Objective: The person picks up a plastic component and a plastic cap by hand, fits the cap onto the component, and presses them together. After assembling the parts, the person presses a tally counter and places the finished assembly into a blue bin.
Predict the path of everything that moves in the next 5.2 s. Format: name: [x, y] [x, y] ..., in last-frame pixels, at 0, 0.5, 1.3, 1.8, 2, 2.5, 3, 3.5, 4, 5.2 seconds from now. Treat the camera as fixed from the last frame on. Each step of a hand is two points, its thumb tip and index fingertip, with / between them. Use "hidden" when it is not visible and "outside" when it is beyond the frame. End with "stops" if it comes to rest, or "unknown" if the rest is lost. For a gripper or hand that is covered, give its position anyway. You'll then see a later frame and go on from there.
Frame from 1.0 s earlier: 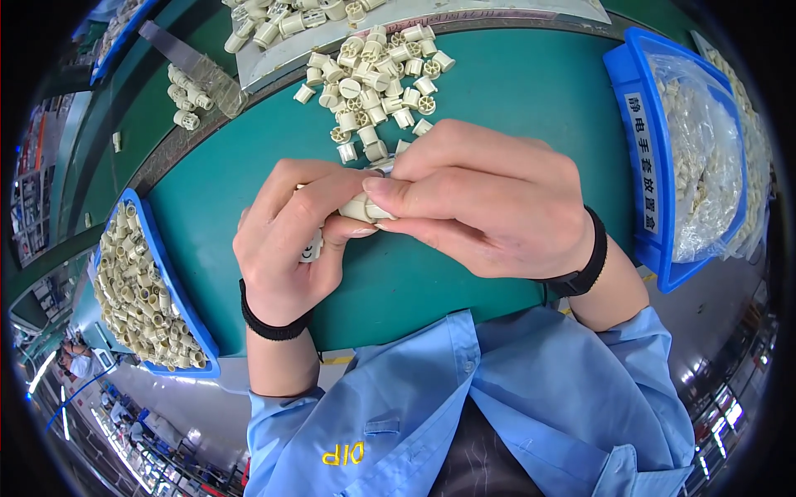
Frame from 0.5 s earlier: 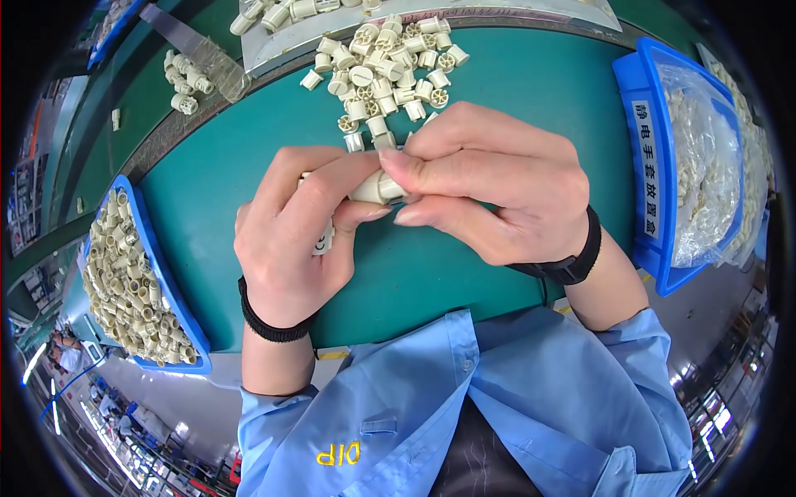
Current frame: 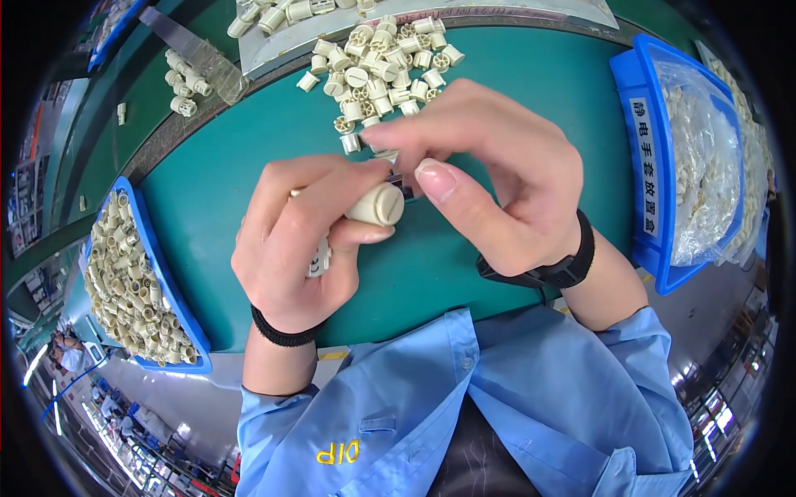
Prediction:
cream cylindrical plastic component with cap: [376, 204] [402, 294] [256, 234] hidden hidden hidden hidden hidden hidden hidden
bunch of cream plastic components: [318, 255] [333, 257] [228, 184] [210, 22] hidden hidden hidden hidden hidden hidden
left hand: [380, 200]/[378, 172] [418, 258]/[426, 249] [183, 171]/[217, 129] outside unknown
right hand: [428, 185]/[382, 151] [421, 325]/[377, 235] [436, 158]/[382, 163] [456, 56]/[430, 47] [465, 45]/[441, 39] [443, 54]/[424, 47] [435, 58]/[417, 54] [436, 57]/[418, 53] [441, 52]/[420, 48] unknown

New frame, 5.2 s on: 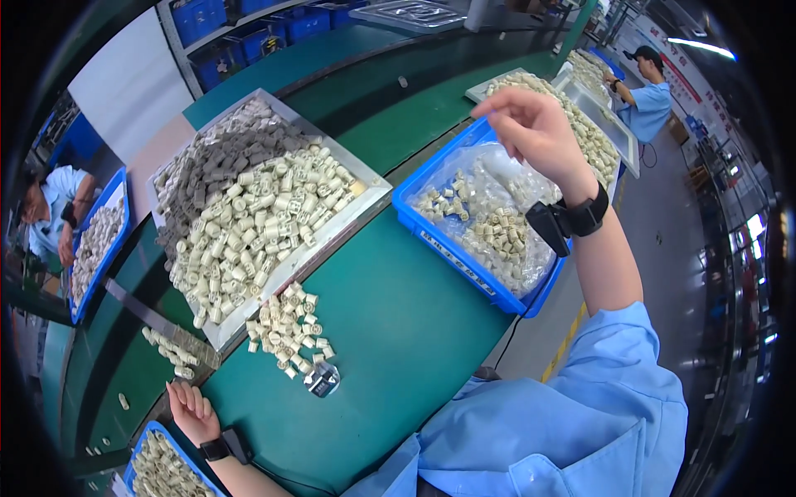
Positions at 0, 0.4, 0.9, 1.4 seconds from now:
right hand: [490, 118]/[478, 117] [512, 126]/[502, 124] [502, 122]/[493, 111] [531, 142]/[523, 129]

